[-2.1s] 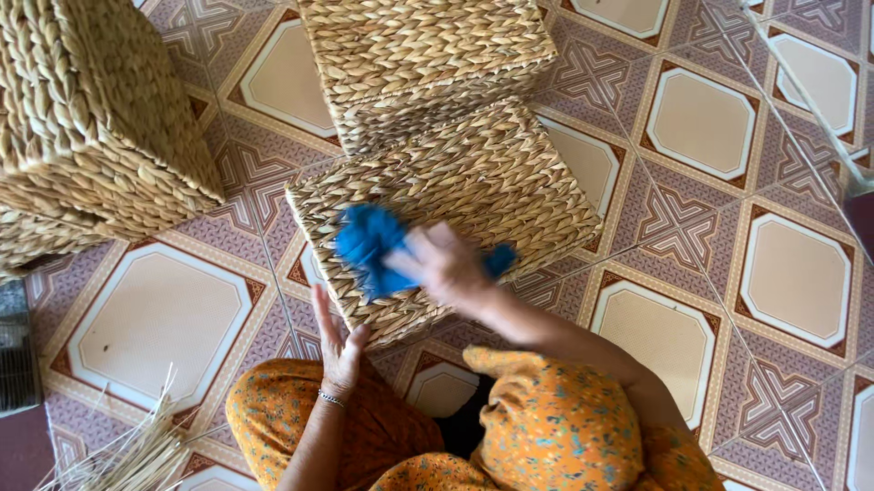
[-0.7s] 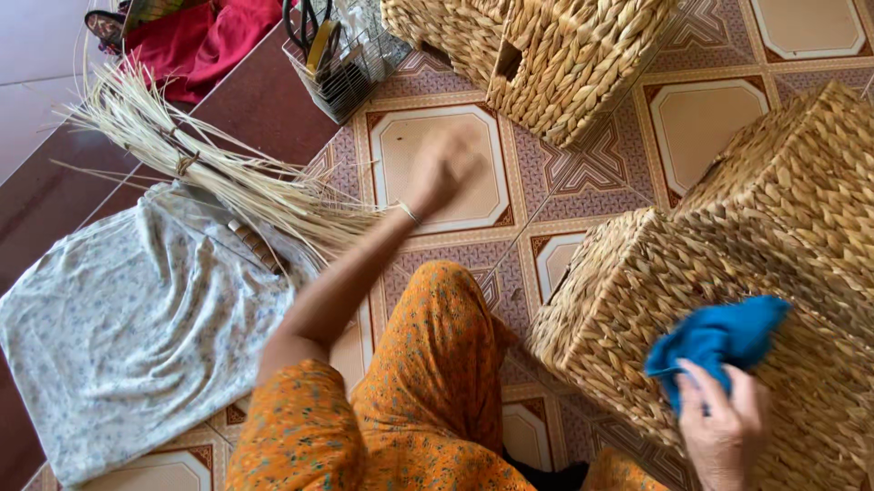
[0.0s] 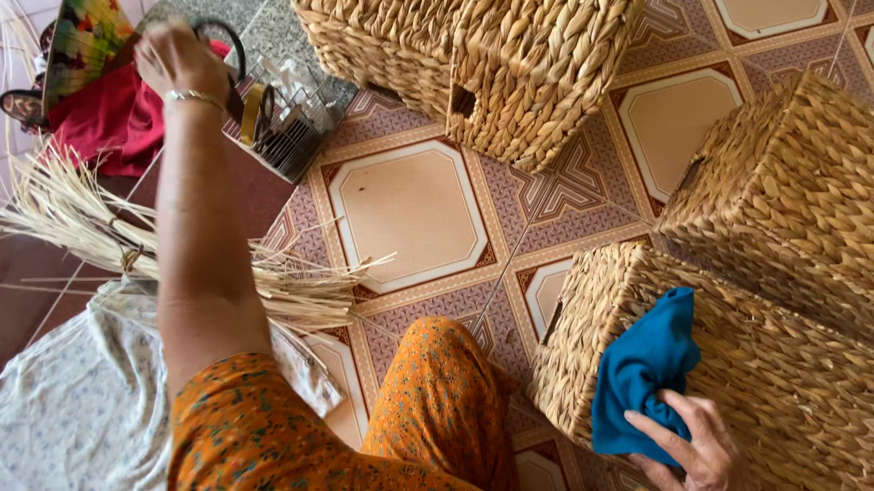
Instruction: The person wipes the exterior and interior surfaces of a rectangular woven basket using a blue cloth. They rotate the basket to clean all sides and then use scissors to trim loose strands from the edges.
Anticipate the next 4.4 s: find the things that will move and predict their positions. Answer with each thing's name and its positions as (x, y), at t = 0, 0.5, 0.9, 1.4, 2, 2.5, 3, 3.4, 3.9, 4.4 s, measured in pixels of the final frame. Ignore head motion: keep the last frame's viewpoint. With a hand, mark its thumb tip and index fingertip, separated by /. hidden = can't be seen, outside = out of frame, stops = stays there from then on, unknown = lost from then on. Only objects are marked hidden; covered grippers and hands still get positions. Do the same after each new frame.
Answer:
rectangular woven basket: (710, 375) (710, 375) (710, 375) (750, 343) (687, 332) (725, 359) stops
blue cloth: (645, 375) (723, 372) (762, 363) (662, 322) (643, 235) (672, 261) stops
large black-handled scissors: (218, 75) (473, 220) (840, 429) outside (713, 472) (798, 448) (786, 432) (772, 422) (785, 451) (786, 467)
right hand: (639, 451)/(635, 416) (682, 422)/(698, 392) outside/(823, 423) outside outside (782, 487)/(857, 459) (776, 468)/(835, 441) (760, 455)/(818, 423) (768, 471)/(832, 454) outside/(833, 478)

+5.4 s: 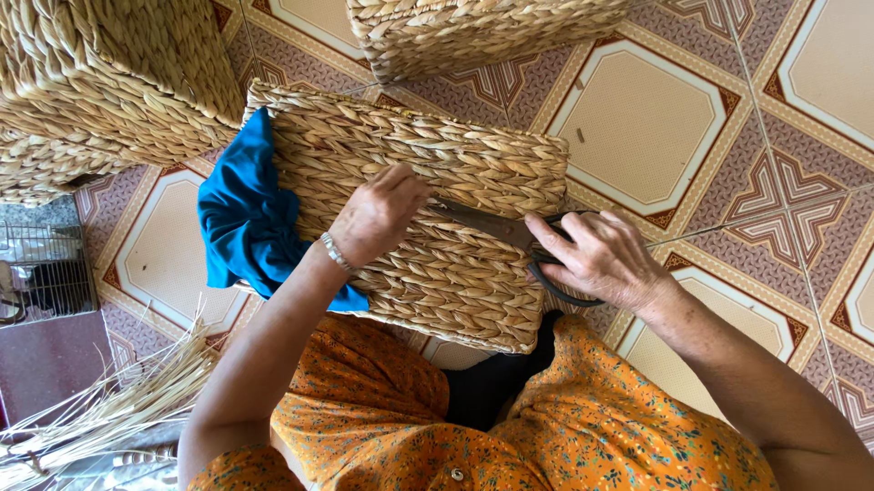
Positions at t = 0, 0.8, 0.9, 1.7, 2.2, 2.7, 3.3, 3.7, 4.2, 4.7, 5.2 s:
rectangular woven basket: (407, 218) (407, 218) (407, 218) (381, 218) (383, 218) (371, 234) (377, 234) (370, 233) (393, 212) (396, 211) (404, 214)
blue cloth: (251, 218) (251, 218) (251, 218) (471, 298) (237, 247) (306, 339) (314, 333) (311, 328) (288, 169) (450, 229) (316, 253)
large black-handled scissors: (522, 235) (566, 208) (565, 207) (558, 206) (563, 206) (472, 223) (471, 222) (508, 189) (580, 142) (583, 150) (594, 153)
left hand: (418, 197)/(423, 195) (419, 329)/(437, 310) (402, 324)/(423, 299) (524, 343)/(547, 309) (246, 238)/(244, 211) (357, 363)/(365, 330) (365, 369)/(372, 338) (350, 358)/(357, 332) (319, 173)/(310, 140) (486, 269)/(488, 239) (358, 263)/(353, 245)
right hand: (542, 271)/(528, 221) (558, 256)/(580, 194) (560, 251)/(580, 194) (566, 234)/(567, 196) (549, 241)/(569, 198) (509, 253)/(479, 208) (507, 249)/(471, 205) (506, 229)/(518, 175) (554, 182)/(580, 149) (564, 181)/(581, 160) (568, 178)/(587, 162)

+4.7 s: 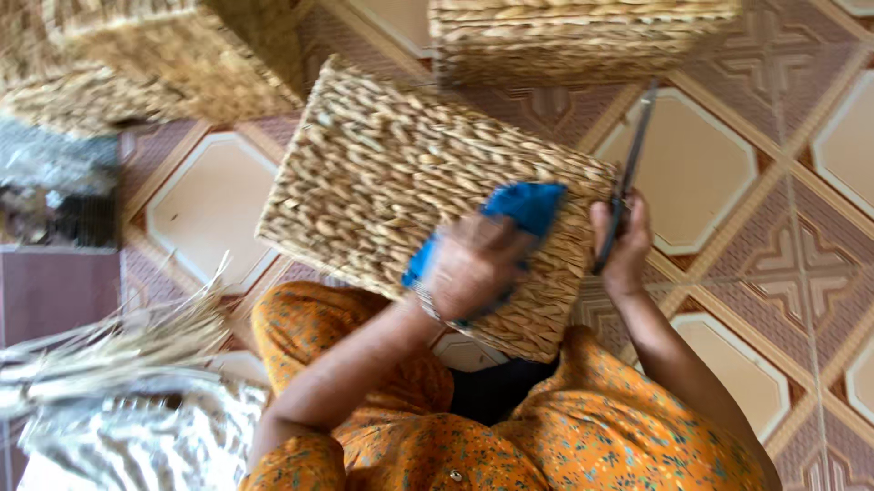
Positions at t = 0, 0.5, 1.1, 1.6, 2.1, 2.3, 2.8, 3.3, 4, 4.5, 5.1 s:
rectangular woven basket: (437, 205) (447, 209) (455, 209) (439, 196) (415, 195) (415, 194) (418, 198) (426, 190) (450, 203) (443, 215) (444, 212)
blue cloth: (498, 232) (363, 228) (300, 221) (511, 323) (302, 241) (302, 240) (304, 237) (410, 240) (328, 165) (528, 223) (388, 239)
large black-handled scissors: (624, 184) (631, 192) (629, 197) (623, 200) (602, 308) (602, 304) (598, 306) (645, 214) (626, 184) (623, 201) (622, 192)
left hand: (515, 279)/(524, 250) (389, 247)/(389, 229) (300, 217)/(300, 207) (518, 386)/(537, 367) (310, 264)/(310, 254) (308, 268)/(309, 256) (313, 266)/(312, 256) (419, 303)/(447, 274) (303, 138)/(301, 125) (514, 279)/(550, 248) (398, 257)/(407, 246)
right hand: (599, 210)/(619, 193) (607, 208)/(626, 197) (608, 205)/(628, 195) (600, 206)/(617, 191) (606, 354)/(624, 301) (622, 344)/(618, 300) (608, 350)/(611, 301) (613, 250)/(645, 212) (595, 212)/(627, 183) (610, 219)/(624, 200) (606, 216)/(620, 201)

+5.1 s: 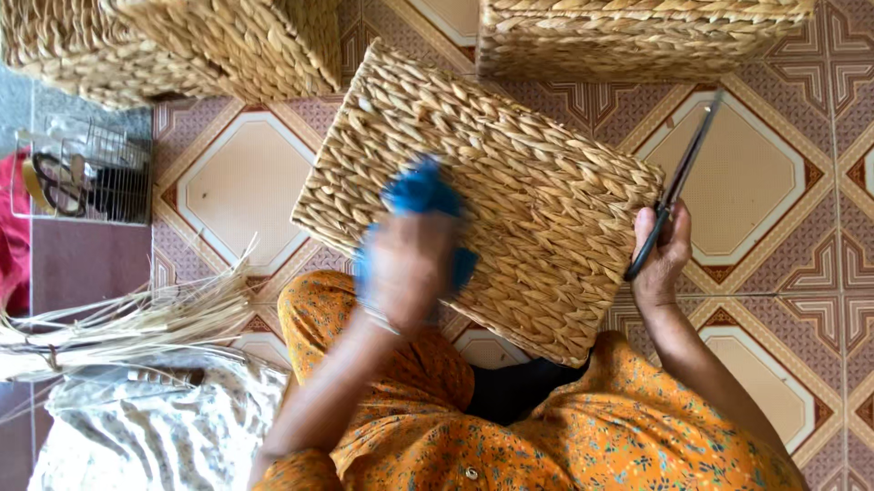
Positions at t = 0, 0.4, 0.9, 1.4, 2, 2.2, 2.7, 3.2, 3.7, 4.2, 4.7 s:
rectangular woven basket: (478, 202) (479, 197) (484, 193) (476, 199) (473, 172) (468, 180) (467, 183) (469, 200) (475, 176) (459, 104) (500, 120)
blue cloth: (421, 225) (514, 254) (405, 215) (429, 223) (552, 304) (500, 259) (398, 179) (374, 188) (332, 173) (336, 212) (270, 115)
large black-handled scissors: (672, 194) (674, 201) (674, 197) (667, 199) (661, 222) (658, 236) (692, 278) stops
left hand: (429, 244)/(439, 233) (496, 260)/(520, 245) (431, 252)/(445, 221) (424, 234)/(431, 222) (585, 360)/(605, 333) (489, 269)/(508, 256) (423, 208)/(432, 191) (373, 139)/(348, 108) (326, 137)/(307, 116) (328, 185)/(304, 160) (233, 113)/(176, 41)
right hand: (645, 218)/(660, 204) (652, 219)/(663, 204) (651, 215)/(659, 208) (650, 214)/(653, 208) (647, 247)/(676, 227) (644, 258)/(671, 236) (626, 236)/(653, 206) (603, 224)/(614, 198) (619, 243)/(643, 196) (609, 265)/(668, 179) (646, 220)/(713, 142)

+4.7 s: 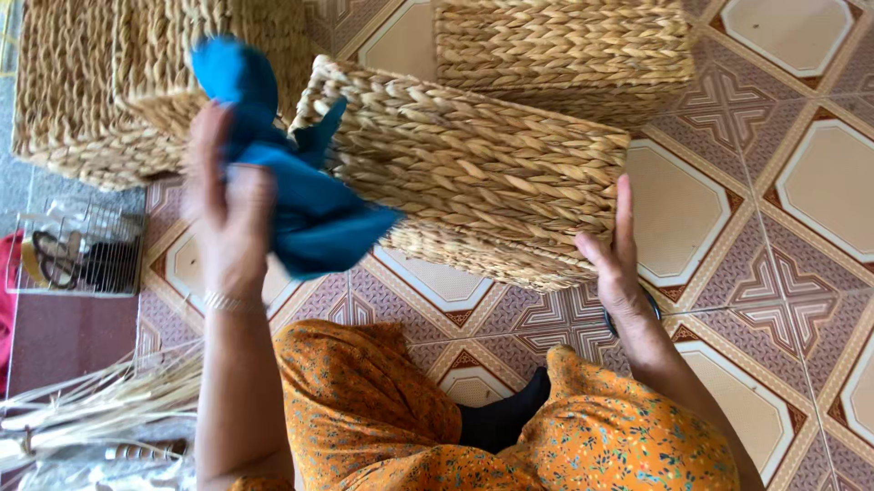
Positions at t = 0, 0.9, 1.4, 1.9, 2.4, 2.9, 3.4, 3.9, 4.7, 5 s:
rectangular woven basket: (462, 175) (441, 179) (446, 177) (449, 179) (438, 175) (438, 177) (427, 168) (422, 192) (442, 202) (447, 195)
blue cloth: (289, 170) (489, 185) (403, 126) (456, 176) (459, 149) (460, 171) (471, 153) (459, 166) (520, 131) (324, 247)
left hand: (265, 168)/(226, 123) (474, 180)/(477, 161) (446, 181)/(456, 164) (450, 182)/(459, 172) (506, 217)/(517, 197) (442, 186)/(455, 168) (497, 220)/(508, 206) (411, 122)/(420, 111) (345, 244)/(310, 209) (337, 269)/(314, 236)
right hand: (583, 237)/(621, 178) (577, 251)/(609, 194) (580, 243)/(616, 186) (581, 244)/(610, 184) (620, 225)/(601, 193) (579, 269)/(605, 202) (579, 223)/(602, 170) (596, 159)/(620, 101) (496, 158)/(514, 113) (341, 279)/(308, 262)

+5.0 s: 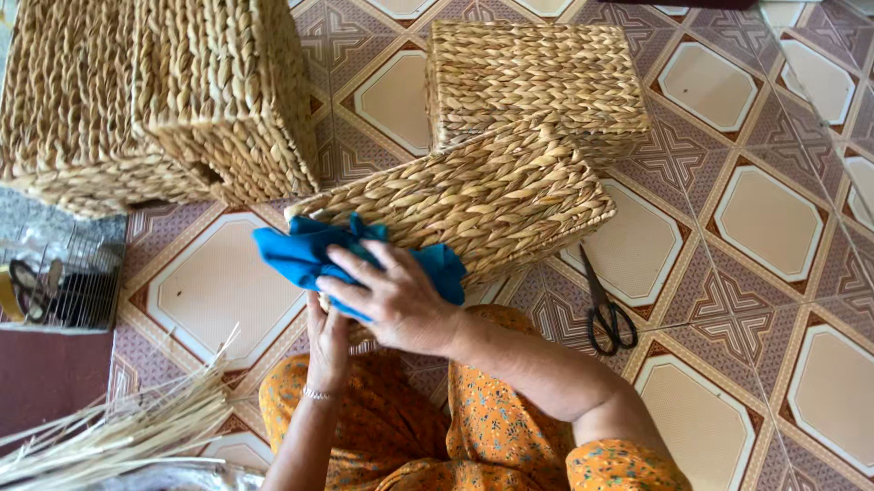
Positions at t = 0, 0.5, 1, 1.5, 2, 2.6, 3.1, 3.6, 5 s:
rectangular woven basket: (457, 218) (438, 223) (444, 215) (442, 222) (438, 223) (450, 209) (437, 236) (444, 233) (448, 235)
blue cloth: (348, 262) (546, 142) (383, 217) (479, 178) (508, 173) (324, 279) (536, 179) (506, 208) (500, 173)
left hand: (346, 289)/(321, 258) (341, 279)/(297, 243) (338, 292)/(299, 252) (331, 290)/(296, 254) (330, 289)/(293, 251) (323, 298)/(306, 265) (335, 297)/(295, 258) (336, 299)/(298, 262) (336, 287)/(303, 256)
right hand: (361, 294)/(333, 276) (533, 154)/(542, 145) (415, 257)/(407, 233) (447, 227)/(448, 218) (521, 201)/(522, 208) (341, 316)/(331, 297) (553, 170)/(556, 160) (502, 183)/(542, 100) (510, 168)/(523, 161)

